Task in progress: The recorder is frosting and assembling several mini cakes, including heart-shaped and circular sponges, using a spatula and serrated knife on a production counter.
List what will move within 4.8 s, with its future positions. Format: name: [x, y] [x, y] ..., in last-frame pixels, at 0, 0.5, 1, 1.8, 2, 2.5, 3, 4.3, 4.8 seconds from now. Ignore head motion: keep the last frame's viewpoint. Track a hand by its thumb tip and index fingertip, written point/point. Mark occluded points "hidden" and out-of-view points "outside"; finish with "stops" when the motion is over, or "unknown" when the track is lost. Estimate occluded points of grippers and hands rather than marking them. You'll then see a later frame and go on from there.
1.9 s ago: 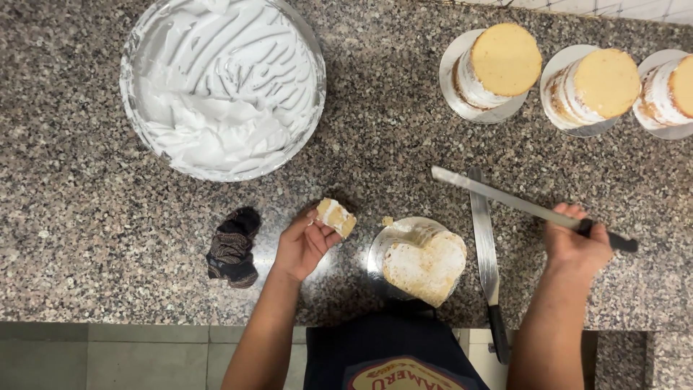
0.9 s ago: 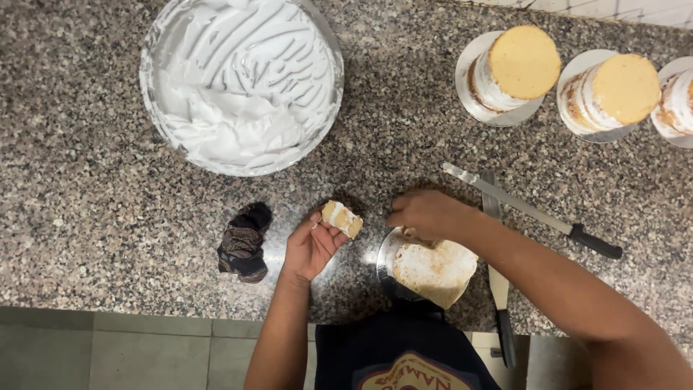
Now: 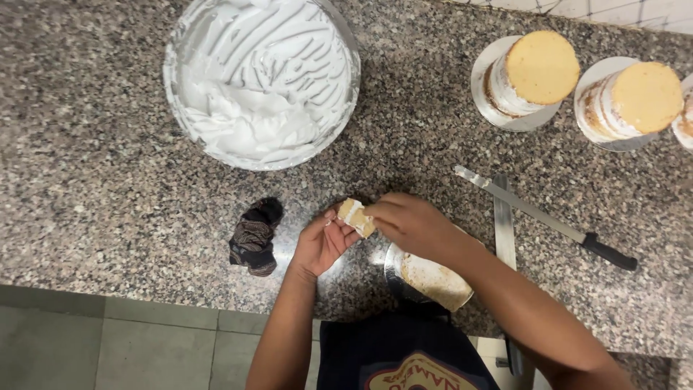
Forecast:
small frosted cake offcut: [356, 217] [357, 225] [357, 224] [339, 335] [367, 380] outside outside outside outside
left hand: [332, 211]/[349, 206] [330, 218]/[350, 211] [326, 226]/[346, 218] [302, 342]/[323, 330] [332, 374]/[350, 366] [399, 389]/outside outside outside unknown
right hand: [379, 226]/[369, 214] [548, 235]/[547, 228] [537, 270]/[539, 261] [576, 362]/[579, 352] outside outside outside outside outside

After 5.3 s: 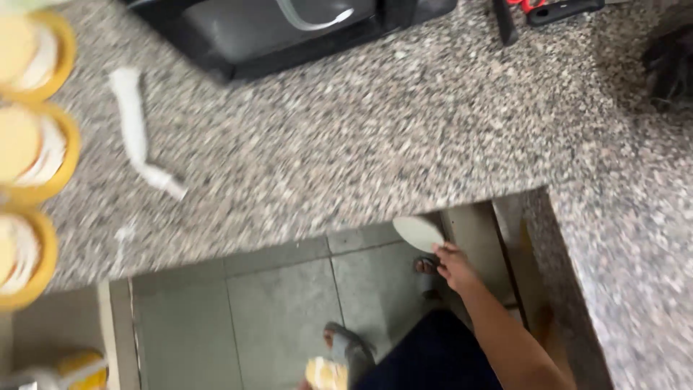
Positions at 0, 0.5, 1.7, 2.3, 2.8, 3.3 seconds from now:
small frosted cake offcut: [326, 374] outside outside outside [253, 343] [247, 372]
small pale round disc: [418, 233] [191, 375] outside [272, 339] [420, 77] [420, 77]
left hand: [305, 384]/[319, 363] outside outside outside [221, 367]/[245, 334] outside/[241, 357]
right hand: [436, 241]/[438, 240] [293, 303]/[283, 299] [142, 388]/[139, 378] [311, 311]/[311, 305] [425, 176]/[423, 175] [421, 313]/[427, 312]

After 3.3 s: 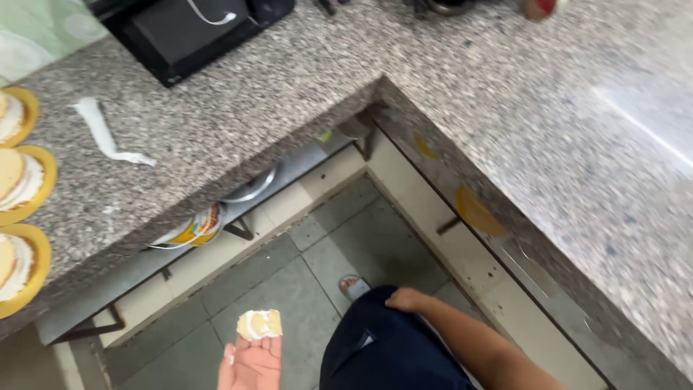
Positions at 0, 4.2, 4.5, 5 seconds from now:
small frosted cake offcut: [259, 324] outside outside outside
round silver cake board: hidden [442, 348] [435, 371] outside
left hand: [229, 347]/[253, 318] outside outside outside
right hand: [387, 304]/[392, 305] [474, 358]/[464, 351] [472, 387]/[461, 359] outside/[504, 345]

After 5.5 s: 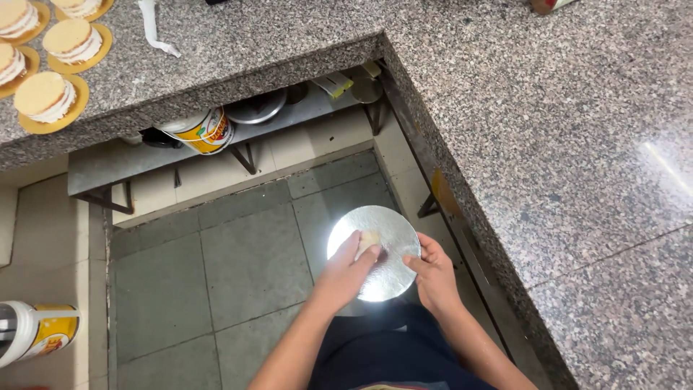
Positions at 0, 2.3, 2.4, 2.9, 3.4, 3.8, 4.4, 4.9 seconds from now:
small frosted cake offcut: [368, 242] [93, 330] [51, 345] outside outside outside stops
round silver cake board: [374, 253] [104, 325] [62, 341] outside outside outside stops
left hand: [375, 249]/[365, 234] outside outside outside outside outside outside outside
right hand: [406, 258]/[408, 234] [117, 305]/[112, 299] [66, 318]/[63, 312] outside outside outside outside outside

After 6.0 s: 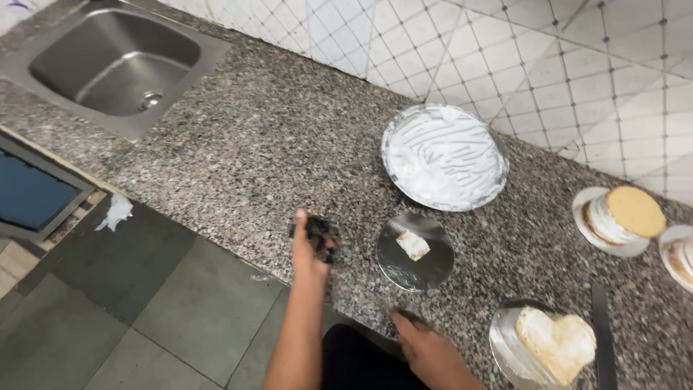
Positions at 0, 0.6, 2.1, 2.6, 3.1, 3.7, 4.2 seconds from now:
serrated knife with black handle: [398, 312] [426, 334] outside stops
metal icing spatula with black handle: [604, 347] [604, 347] outside outside outside outside outside
dark crumpled cloth: [318, 237] [375, 260] [549, 279] [637, 319] outside outside outside
left hand: [298, 212]/[311, 222] [364, 234]/[397, 240] [584, 299]/[581, 267] [670, 338]/[691, 317] outside outside outside
right hand: [403, 342]/[394, 314] [435, 338]/[436, 337] outside outside outside outside outside

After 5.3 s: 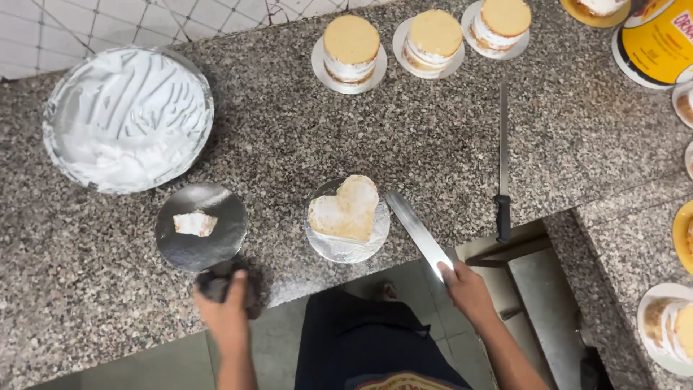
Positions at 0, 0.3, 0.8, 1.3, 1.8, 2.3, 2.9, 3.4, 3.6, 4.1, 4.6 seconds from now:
metal icing spatula with black handle: [431, 251] [432, 247] [434, 274] [421, 247] [422, 249] [417, 229] [408, 239] [390, 255] [381, 224] [388, 232] [323, 302]
dark crumpled cloth: [227, 286] [266, 275] [265, 269] [265, 271] [265, 272] [262, 271] [259, 272] [250, 307] [259, 309] [262, 308] [280, 291]
left hand: [240, 276]/[205, 274] [283, 270]/[255, 262] [281, 264]/[253, 259] [281, 266]/[253, 261] [279, 267]/[254, 262] [277, 265]/[252, 261] [272, 269]/[246, 262] [249, 310]/[241, 287] [254, 316]/[246, 287] [250, 316]/[251, 287] [276, 284]/[266, 269]
right hand: [442, 266]/[450, 285] [446, 260]/[453, 267] [451, 280]/[467, 295] [444, 271]/[435, 251] [446, 281]/[436, 255] [439, 258]/[431, 233] [442, 256]/[423, 232] [422, 271]/[404, 246] [411, 248]/[396, 225] [417, 252]/[402, 229] [358, 321]/[336, 295]

